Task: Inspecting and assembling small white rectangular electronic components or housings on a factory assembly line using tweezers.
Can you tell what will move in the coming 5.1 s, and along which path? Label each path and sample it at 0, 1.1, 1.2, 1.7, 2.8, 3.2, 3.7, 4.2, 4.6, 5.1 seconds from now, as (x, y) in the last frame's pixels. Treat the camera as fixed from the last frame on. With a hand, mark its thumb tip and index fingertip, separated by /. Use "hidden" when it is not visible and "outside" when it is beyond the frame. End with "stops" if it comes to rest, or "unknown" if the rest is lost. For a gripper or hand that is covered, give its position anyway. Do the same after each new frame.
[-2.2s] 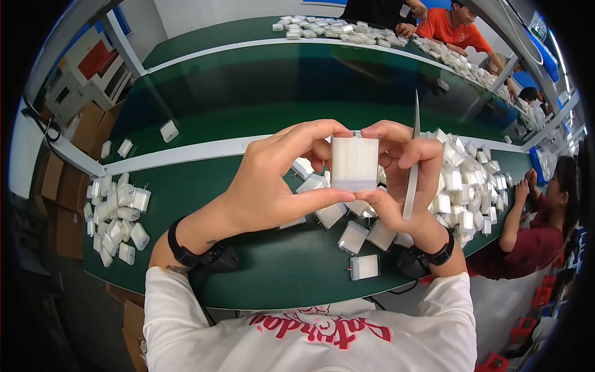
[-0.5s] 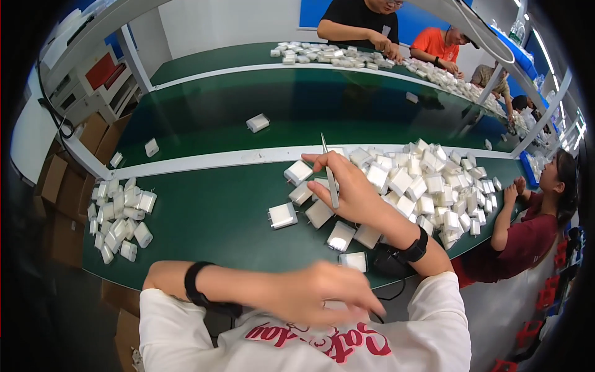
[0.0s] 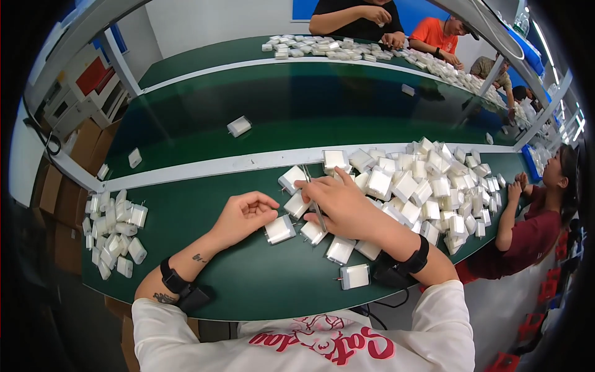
metal tweezers: (314, 200) (318, 200) (325, 197) (330, 195) (335, 197) (385, 103) (382, 113) (375, 135) (343, 222) (344, 221)
white wrapped charger: (408, 89) (408, 89) (408, 89) (408, 89) (408, 89) (408, 89) (362, 84) (231, 119) (268, 230) (282, 225)
left hand: (275, 215)/(277, 208) (280, 248)/(283, 217) (284, 245)/(289, 212) (289, 248)/(293, 216) (280, 234)/(284, 220) (279, 232)/(282, 219) (281, 232)/(287, 224) (281, 235)/(272, 193) (297, 243)/(285, 201) (300, 253)/(293, 217)
right hand: (310, 220)/(300, 190) (304, 222)/(296, 187) (313, 219)/(305, 183) (324, 211)/(312, 183) (324, 204)/(322, 194) (370, 112)/(376, 102) (366, 93)/(372, 82) (344, 120)/(344, 125) (311, 221)/(328, 214) (310, 258)/(336, 229)

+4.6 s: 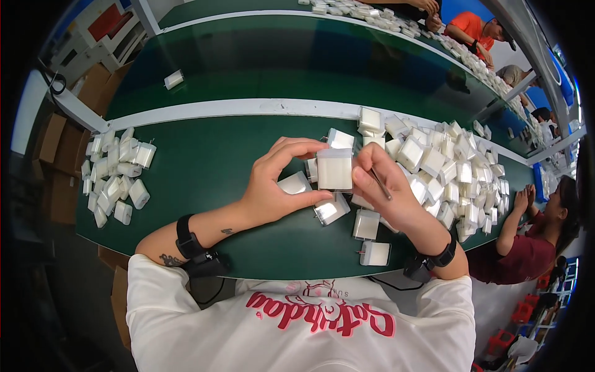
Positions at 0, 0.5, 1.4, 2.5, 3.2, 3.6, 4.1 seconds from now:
metal tweezers: (379, 181) (380, 180) (382, 180) (382, 184) (384, 178) (454, 95) hidden
white wrapped charger: (335, 169) (338, 170) (339, 170) (337, 176) (301, 67) stops
left hand: (325, 197)/(322, 149) (326, 208)/(327, 167) (323, 208)/(330, 159) (325, 205)/(329, 166) (300, 150)/(301, 138) (301, 150)/(305, 145) (304, 154)/(306, 148)
right hand: (348, 174)/(363, 170) (338, 214)/(371, 188) (338, 205)/(370, 183) (337, 207)/(369, 195) (366, 180)/(366, 160) (440, 102)/(451, 94) (457, 91)/(469, 89)

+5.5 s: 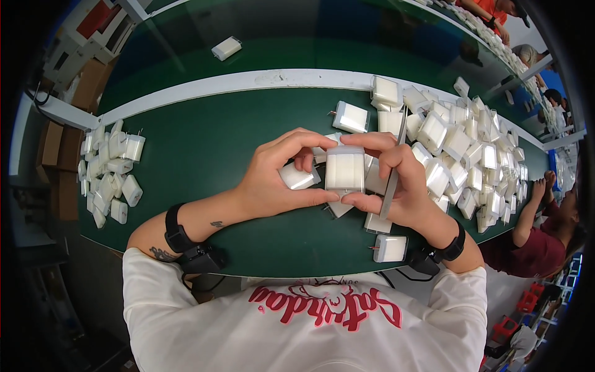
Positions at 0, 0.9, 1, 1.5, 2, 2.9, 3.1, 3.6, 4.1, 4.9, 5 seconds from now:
metal tweezers: (394, 166) (398, 172) (400, 168) (402, 173) (405, 180) (425, 124) (432, 67) (421, 57) (400, 176) (384, 179) (394, 174)
white wrapped charger: (345, 169) (343, 169) (343, 167) (348, 176) (346, 184) (284, 49) outside stops
white wrapped charger: (461, 86) (461, 86) (461, 86) (461, 86) (461, 86) (461, 86) (411, 67) (383, 60) (342, 174) (339, 186) (343, 186)
left hand: (327, 193)/(329, 147) (330, 197)/(336, 143) (330, 196)/(335, 142) (330, 198)/(336, 143) (323, 197)/(336, 156) (294, 118)/(257, 61) (297, 117)/(281, 70) (308, 143)/(304, 107) (334, 195)/(339, 144) (331, 206)/(348, 147) (335, 209)/(349, 142)
right hand: (344, 197)/(382, 174) (348, 193)/(384, 175) (346, 198)/(386, 175) (345, 207)/(388, 183) (343, 204)/(387, 187) (384, 142)/(418, 129) (408, 85)/(427, 72) (392, 87)/(407, 56) (352, 190)/(385, 174) (335, 207)/(373, 185) (346, 207)/(383, 176)

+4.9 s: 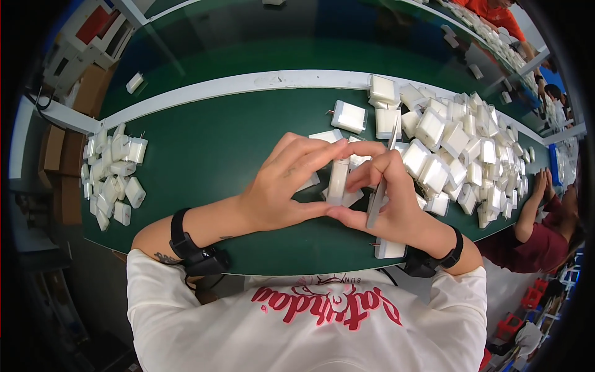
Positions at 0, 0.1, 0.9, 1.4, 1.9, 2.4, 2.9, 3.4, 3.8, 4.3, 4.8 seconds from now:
metal tweezers: (383, 175) (392, 169) (397, 169) (398, 165) (379, 165) (373, 167) (366, 171) (360, 168) (353, 175) (362, 164) (356, 175)
white wrapped charger: (337, 181) (342, 181) (342, 168) (300, 62) (241, 7) stops
left hand: (331, 204)/(346, 144) (335, 206)/(347, 138) (334, 192)/(332, 143) (299, 130)/(271, 75) (310, 140)/(313, 125) (311, 145)/(314, 136) (311, 145)/(314, 137) (308, 146)/(312, 140) (286, 159)/(282, 126) (141, 320)/(130, 264) (91, 235)/(49, 164)
right hand: (335, 204)/(372, 180) (346, 203)/(381, 172) (346, 195)/(383, 173) (360, 170)/(384, 161) (368, 170)/(367, 160) (360, 173)/(361, 162) (352, 178)/(352, 166) (350, 182)/(343, 173) (347, 186)/(343, 177) (351, 180)/(345, 173) (349, 190)/(345, 182)

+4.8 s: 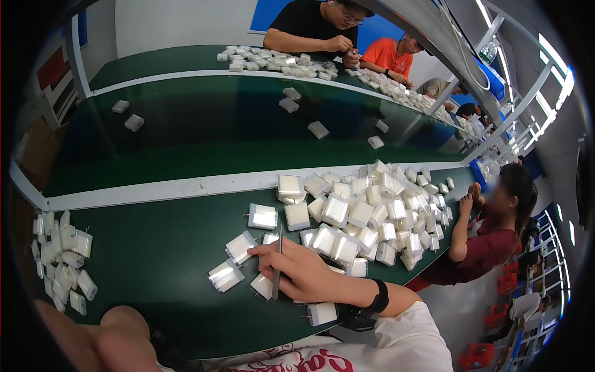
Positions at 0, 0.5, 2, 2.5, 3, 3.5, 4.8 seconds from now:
metal tweezers: (278, 262) (324, 148) (353, 179) (360, 180) (352, 177) (350, 155) (362, 170)
white wrapped charger: (318, 129) (318, 129) (295, 175) (300, 185) (296, 181) (249, 142) (142, 142)
white wrapped charger: (288, 105) (288, 105) (288, 105) (288, 105) (288, 105) (288, 105) (312, 168)
right hand: (274, 276)/(269, 271) (300, 172)/(316, 155) (293, 214)/(339, 187) (298, 219)/(346, 193) (294, 223)/(339, 184) (310, 161)/(328, 123) (303, 207)/(348, 179)

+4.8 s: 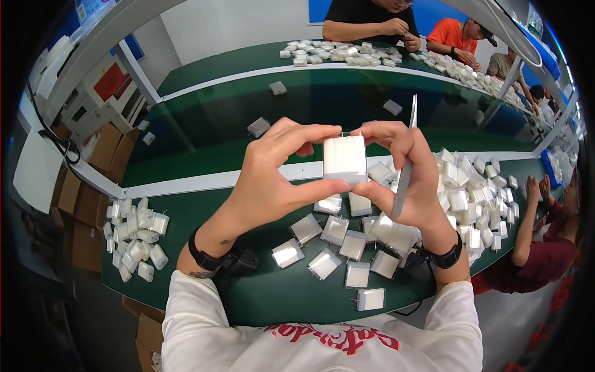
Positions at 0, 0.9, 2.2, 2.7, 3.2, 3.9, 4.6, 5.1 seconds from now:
metal tweezers: (407, 158) (406, 144) (407, 165) (415, 160) (398, 123) (419, 151) (429, 139) (435, 138)
white wrapped charger: (345, 158) (307, 114) (237, 140) stops
white wrapped charger: (277, 88) (277, 88) (350, 168) (352, 157) (372, 122) (358, 110) stops
white wrapped charger: (411, 130) (411, 130) (411, 130) (411, 130) (411, 130) (354, 143) (335, 132) (324, 149)
white wrapped charger: (392, 107) (392, 107) (392, 107) (392, 107) (392, 107) (392, 107) (392, 107) (314, 100)
left hand: (340, 181)/(335, 138) (310, 128)/(300, 105) (335, 171)/(341, 131) (343, 193)/(340, 122) (307, 137)/(291, 109) (336, 157)/(333, 112) (334, 141)/(320, 119) (316, 114)/(306, 93)
right hand: (350, 193)/(394, 167) (357, 162)/(393, 146) (353, 188)/(392, 177) (351, 193)/(399, 161) (369, 141)/(390, 124) (365, 166)/(406, 155) (388, 136)/(415, 132) (394, 139)/(422, 131)

